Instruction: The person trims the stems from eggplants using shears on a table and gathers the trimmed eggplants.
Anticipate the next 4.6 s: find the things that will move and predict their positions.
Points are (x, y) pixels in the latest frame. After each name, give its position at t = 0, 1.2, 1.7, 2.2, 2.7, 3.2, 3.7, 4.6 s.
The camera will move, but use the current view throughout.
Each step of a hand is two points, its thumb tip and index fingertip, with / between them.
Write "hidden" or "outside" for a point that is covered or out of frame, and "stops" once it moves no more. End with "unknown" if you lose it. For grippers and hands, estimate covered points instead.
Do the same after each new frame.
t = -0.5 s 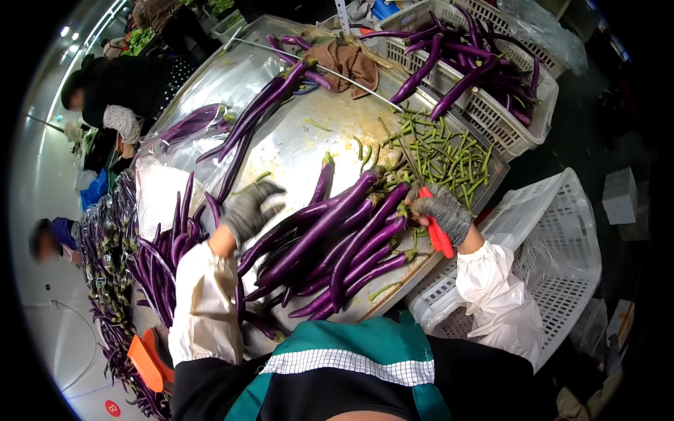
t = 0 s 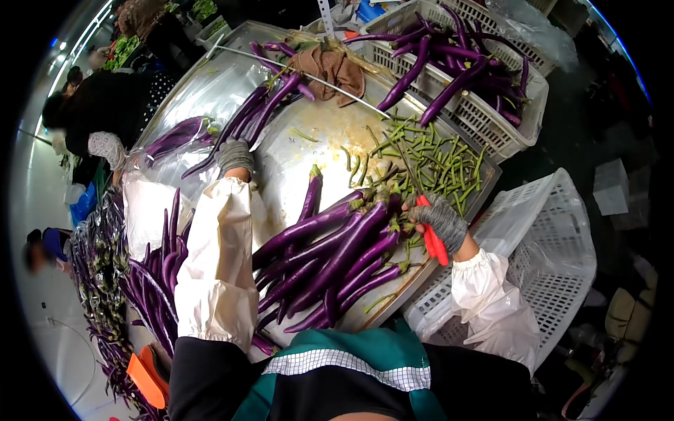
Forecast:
red-handled shears: (425, 210) (425, 209) (427, 211) (426, 223) (425, 249) (424, 247) (411, 232) (408, 240)
bunch of purple eggplants: (241, 120) (250, 112) (244, 128) (260, 123) (313, 188) (337, 221) (313, 217) (308, 236)
long purple eggplant: (270, 109) (248, 143) (255, 164) stops
left hand: (242, 152)/(238, 143) (240, 136)/(227, 126) (240, 158)/(229, 146) (228, 152)/(222, 137) (261, 205)/(258, 182) (283, 232)/(283, 207) (266, 235)/(266, 214) (268, 254)/(264, 231)
right hand: (412, 214)/(407, 210) (411, 210)/(408, 207) (410, 213)/(408, 208) (414, 227)/(407, 220) (410, 265)/(410, 243) (411, 260)/(407, 242) (400, 241)/(400, 238) (397, 246)/(400, 238)

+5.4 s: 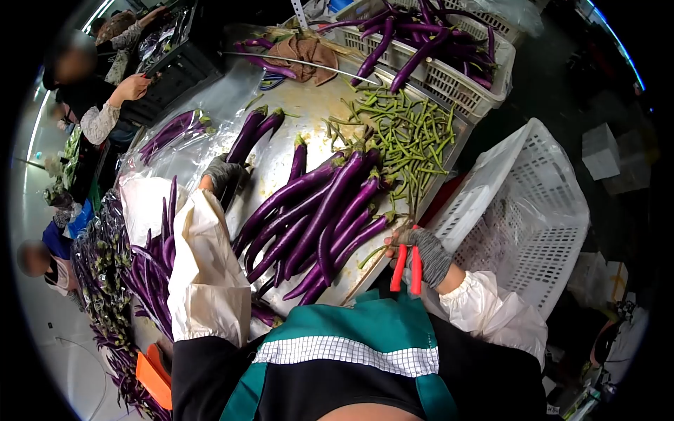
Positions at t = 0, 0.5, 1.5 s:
red-handled shears: (409, 240) (369, 249) (338, 250)
bunch of purple eggplants: (243, 142) (285, 168) (309, 184)
left hand: (243, 170)/(243, 158) (276, 196)/(282, 188) (308, 223)/(318, 215)
right hand: (402, 238)/(397, 236) (353, 247)/(357, 246) (331, 231)/(343, 222)

